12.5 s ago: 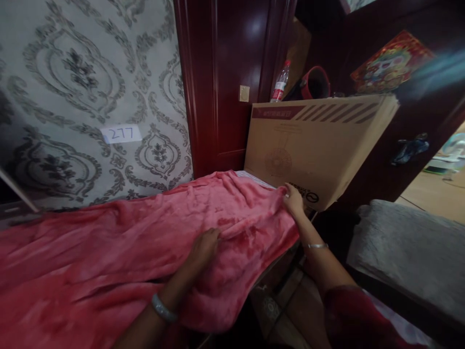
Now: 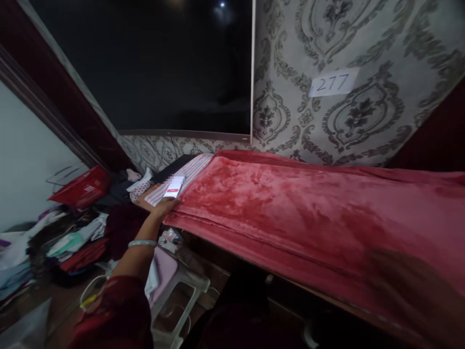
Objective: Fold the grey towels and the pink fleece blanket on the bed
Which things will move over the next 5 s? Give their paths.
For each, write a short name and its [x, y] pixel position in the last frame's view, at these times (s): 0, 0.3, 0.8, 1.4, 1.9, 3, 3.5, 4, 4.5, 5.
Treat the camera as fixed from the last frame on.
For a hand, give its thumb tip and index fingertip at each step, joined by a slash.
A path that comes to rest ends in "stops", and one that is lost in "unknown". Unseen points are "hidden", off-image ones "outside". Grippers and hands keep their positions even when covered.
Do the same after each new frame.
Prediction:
pink fleece blanket: [356, 228] [355, 229] [345, 226] [308, 204] [274, 187] [248, 194] [270, 190] [321, 212] [302, 212] [304, 211]
left hand: [184, 200]/[179, 203] [182, 202]/[177, 205] [188, 194]/[184, 193] [184, 195]/[181, 196] [182, 200]/[181, 196] [180, 198]/[177, 196] [180, 198]/[179, 194] [180, 195]/[179, 192] [231, 208]/[232, 196] [269, 233]/[271, 234]

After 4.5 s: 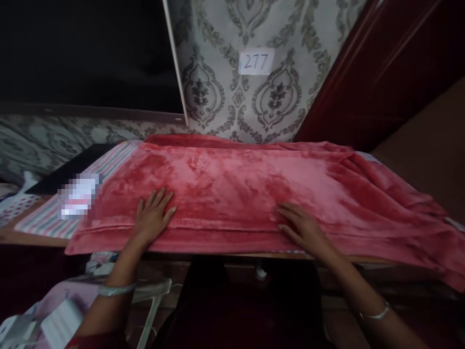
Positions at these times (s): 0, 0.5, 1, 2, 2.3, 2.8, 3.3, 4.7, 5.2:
left hand: [173, 207]/[173, 193] [216, 224]/[219, 222] [210, 218]/[211, 221] [200, 218]/[206, 217] [201, 220]/[206, 218] [194, 215]/[207, 210] [186, 223]/[204, 215] [210, 149]/[206, 150] [218, 149]/[215, 152]
right hand: [278, 224]/[272, 210] [293, 225]/[282, 221] [297, 222]/[287, 221] [300, 224]/[291, 222] [301, 228]/[294, 225] [304, 226]/[285, 212] [314, 238]/[293, 222] [257, 159]/[255, 152] [251, 151]/[252, 154]

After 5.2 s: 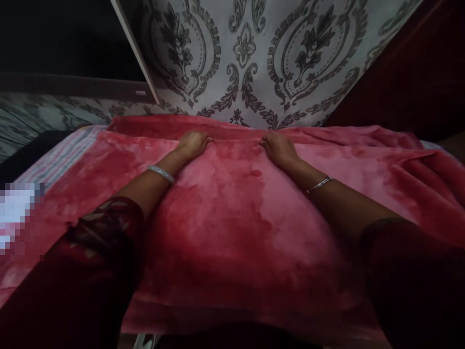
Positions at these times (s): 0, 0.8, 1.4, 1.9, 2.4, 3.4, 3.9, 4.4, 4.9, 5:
pink fleece blanket: [236, 208] [234, 207] [243, 199] [248, 200] [257, 210] [251, 223] [241, 226] [242, 226] [246, 223] [246, 225]
left hand: [211, 139]/[207, 142] [201, 139]/[194, 144] [138, 132]/[133, 143] [130, 134]/[125, 141] [144, 171]/[139, 153] [157, 242]/[160, 213] [262, 288]/[268, 277] [258, 301]/[265, 291] [217, 268]/[223, 239] [217, 269]/[223, 241]
right hand: [260, 142]/[260, 146] [254, 162]/[252, 147] [253, 164]/[249, 149] [254, 163]/[250, 149] [254, 162]/[250, 149] [278, 277]/[264, 247] [339, 304]/[320, 282] [348, 312]/[328, 300] [273, 289]/[269, 254] [277, 286]/[270, 252]

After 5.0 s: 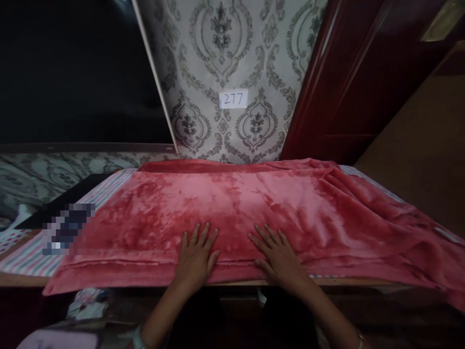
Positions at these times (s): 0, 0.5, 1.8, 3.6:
pink fleece blanket: [232, 218] [252, 216] [236, 214] [214, 199]
left hand: [215, 250]/[219, 230] [211, 254]/[207, 231] [80, 248]/[82, 249] [204, 211]/[210, 196]
right hand: [255, 257]/[249, 235] [231, 238]/[225, 222] [232, 240]/[227, 224] [231, 232]/[228, 215]

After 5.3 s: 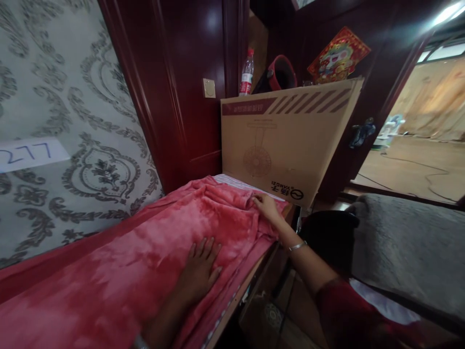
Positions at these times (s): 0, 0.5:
right hand: [252, 199]/[250, 201] [238, 179]/[238, 184]

